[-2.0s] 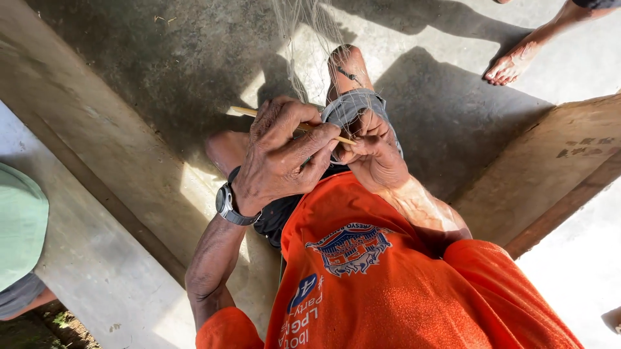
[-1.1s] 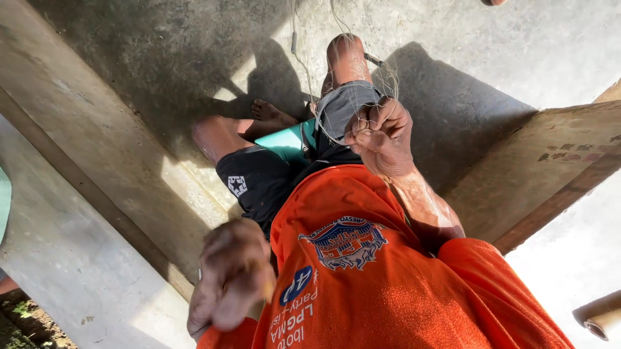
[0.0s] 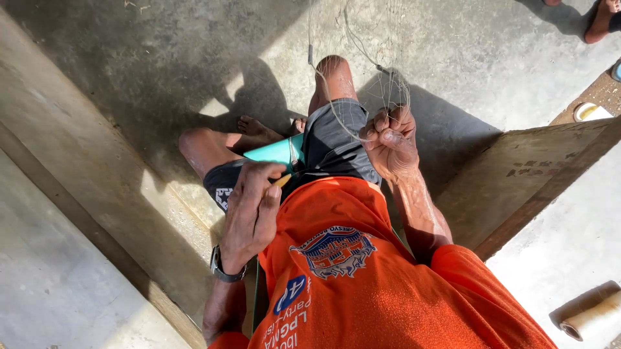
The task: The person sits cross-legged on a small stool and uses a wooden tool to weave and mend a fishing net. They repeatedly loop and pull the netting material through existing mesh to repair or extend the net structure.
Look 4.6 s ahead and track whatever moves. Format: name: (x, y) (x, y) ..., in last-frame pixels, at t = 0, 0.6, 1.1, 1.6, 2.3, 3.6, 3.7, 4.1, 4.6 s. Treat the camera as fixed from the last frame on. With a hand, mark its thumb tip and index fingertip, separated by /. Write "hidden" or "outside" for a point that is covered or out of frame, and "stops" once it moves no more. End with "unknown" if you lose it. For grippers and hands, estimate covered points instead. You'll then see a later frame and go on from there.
wooden netting needle: (278, 183) (341, 138) (323, 230) (311, 192) (368, 215) (389, 265) (397, 268) (392, 233) (370, 160)
fishing net: (374, 82) (356, 92) (355, 99) (386, 94) (379, 101) (398, 95) (398, 98) (395, 109) (389, 103)
left hand: (278, 193)/(294, 175) (330, 139)/(341, 129) (319, 247)/(328, 249) (317, 192)/(323, 174) (373, 208)/(384, 202) (393, 277)/(405, 244) (396, 277)/(412, 243) (382, 240)/(403, 215) (366, 169)/(375, 157)
right hand: (381, 135)/(393, 130) (363, 150)/(375, 145) (360, 149)/(373, 144) (375, 140)/(391, 140) (393, 147)/(409, 142) (375, 168)/(393, 149) (371, 169)/(388, 151) (391, 158)/(385, 158) (398, 144)/(385, 144)

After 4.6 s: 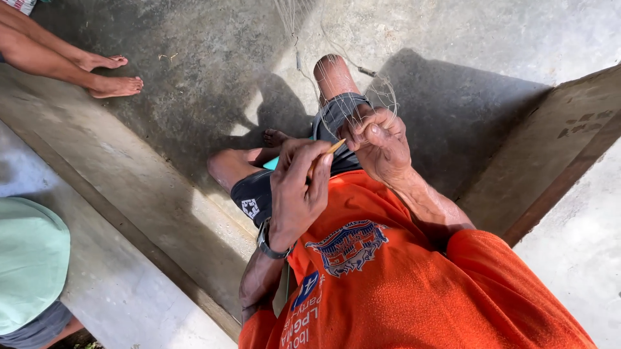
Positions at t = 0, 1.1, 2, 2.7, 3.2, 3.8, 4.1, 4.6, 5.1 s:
wooden netting needle: (328, 151) (287, 230) (342, 184) (194, 255) (232, 266) outside (230, 215) (176, 176) (179, 171)
fishing net: (351, 92) (367, 80) (381, 81) (211, 132) (230, 123) (236, 117) (233, 112) (250, 107) (251, 108)
left hand: (326, 161)/(333, 148) (293, 223)/(292, 220) (364, 164)/(377, 158) (201, 223)/(198, 214) (239, 233)/(240, 224) outside/(223, 346) (226, 227)/(224, 217) (198, 155)/(207, 154) (192, 161)/(212, 153)
right hand: (369, 130)/(359, 132) (377, 121)/(370, 120) (411, 125)/(409, 111) (231, 173)/(228, 164) (243, 194)/(238, 173) (250, 159)/(251, 161) (253, 150)/(251, 151) (265, 148)/(261, 150) (265, 149)/(260, 151)

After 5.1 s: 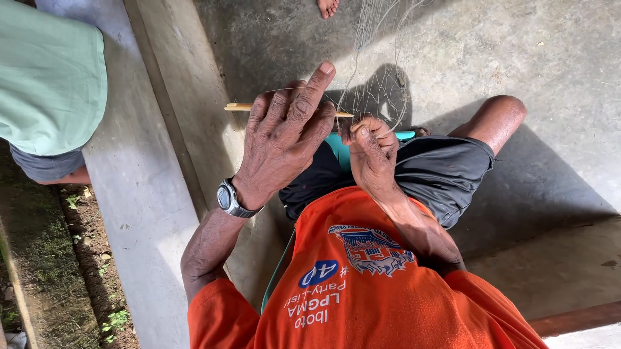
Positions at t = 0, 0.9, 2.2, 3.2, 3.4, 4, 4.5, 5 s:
wooden netting needle: (287, 111) (339, 131) (302, 219) (325, 110) (328, 115) (353, 208) (338, 219) (328, 228)
fishing net: (374, 85) (368, 88) (390, 95) (392, 88) (390, 87) (374, 81) (378, 78) (414, 98)
left hand: (306, 108)/(324, 110) (358, 146)/(364, 144) (308, 223)/(328, 204) (329, 118)/(358, 118) (353, 122)/(361, 126) (348, 227)/(362, 217) (333, 187)/(336, 178) (328, 236)/(352, 217)
right hand: (362, 132)/(354, 130) (351, 133)/(345, 136) (375, 141)/(372, 145) (382, 130)/(376, 131) (373, 134)/(368, 134) (365, 115)/(365, 128) (380, 130)/(378, 138) (385, 149)/(396, 140)

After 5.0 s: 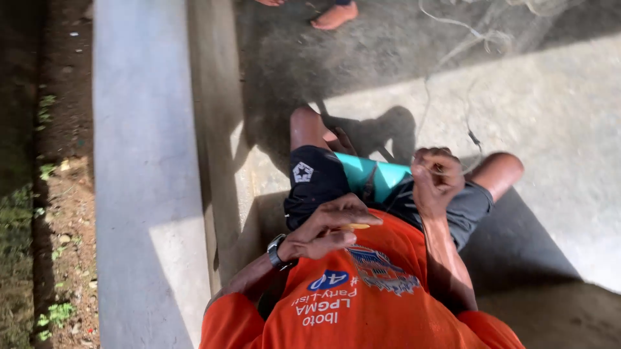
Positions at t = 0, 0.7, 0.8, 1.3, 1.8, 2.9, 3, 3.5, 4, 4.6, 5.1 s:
wooden netting needle: (357, 226) (389, 159) (391, 159) (403, 175) (333, 207) (329, 138) (326, 139) (325, 140) (331, 141) (324, 143) (327, 146)
fishing net: (446, 121) (432, 118) (431, 119) (419, 100) (428, 96) (387, 106) (384, 103) (385, 104) (386, 108) (384, 108) (379, 107)
left hand: (356, 234)/(383, 219) (381, 159)/(394, 154) (383, 157)/(395, 152) (408, 192)/(418, 200) (341, 200)/(352, 202) (341, 119)/(342, 116) (336, 119)/(337, 117) (344, 126)/(344, 122) (351, 132)/(345, 122) (347, 135)/(335, 125) (356, 140)/(342, 131)
right hand: (411, 164)/(421, 158) (419, 160)/(405, 156) (418, 158)/(401, 154) (406, 145)/(394, 144) (410, 152)/(416, 137) (423, 142)/(420, 130) (419, 141)/(415, 129) (407, 137)/(412, 128) (399, 150)/(405, 144) (395, 155)/(399, 147) (384, 149)/(394, 114)

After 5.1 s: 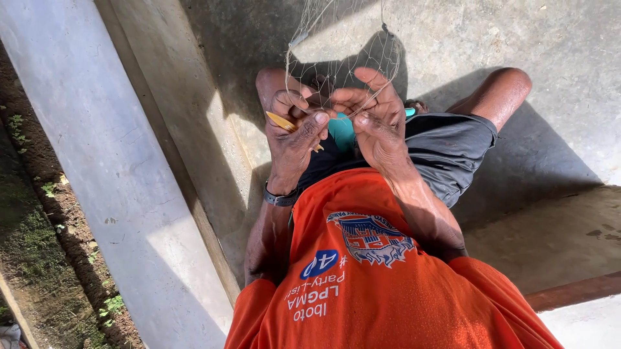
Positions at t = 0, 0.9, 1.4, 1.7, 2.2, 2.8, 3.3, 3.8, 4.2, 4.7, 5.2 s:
wooden netting needle: (291, 128) (288, 126) (291, 128) (277, 125) (270, 124) (282, 123) (280, 130) (280, 132) (271, 130) (275, 133) (278, 132)
fishing net: (342, 68) (340, 69) (339, 67) (326, 62) (320, 57) (341, 65) (332, 67) (323, 74) (310, 72) (312, 73) (319, 79)
left hand: (322, 114)/(304, 106) (323, 107)/(304, 102) (313, 105)/(303, 106) (286, 102)/(282, 106) (280, 98)/(276, 101) (306, 109)/(297, 93) (310, 106)/(299, 107) (311, 109)/(299, 111) (301, 106)/(289, 110) (307, 113)/(295, 115) (313, 122)/(302, 114)
right hand: (356, 119)/(363, 72) (348, 113)/(347, 105) (355, 116)/(351, 114) (342, 122)/(337, 114) (363, 94)/(347, 88) (354, 107)/(351, 104) (351, 101)/(348, 102) (329, 120)/(328, 111) (330, 136)/(326, 133) (320, 121)/(318, 112) (326, 128)/(325, 130)

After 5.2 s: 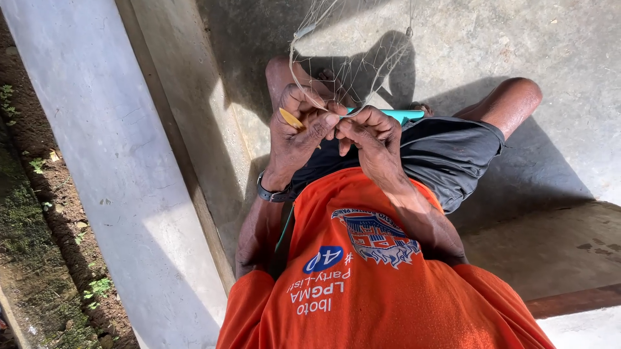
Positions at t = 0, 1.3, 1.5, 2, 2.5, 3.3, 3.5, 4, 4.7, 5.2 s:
wooden netting needle: (295, 123) (294, 116) (304, 118) (305, 121) (300, 125) (330, 175) (312, 174) (341, 136) (394, 159) (332, 166)
fishing net: (342, 73) (364, 48) (374, 58) (371, 71) (390, 69) (401, 72) (402, 70) (409, 68) (408, 73) (412, 74)
left hand: (332, 116)/(322, 106) (312, 100)/(311, 90) (322, 98)/(321, 93) (323, 98)/(323, 95) (319, 100)/(328, 94) (355, 159)/(365, 154) (340, 157)/(347, 153) (334, 142)/(339, 134) (393, 179)/(408, 178) (324, 171)/(343, 156)
right hand: (343, 123)/(341, 125) (385, 87)/(370, 79) (387, 100)/(376, 88) (389, 114)/(381, 101) (389, 120)/(386, 109) (391, 129)/(403, 119) (390, 124)/(406, 122) (389, 123)/(406, 119) (375, 130)/(391, 127) (388, 131)/(410, 131)

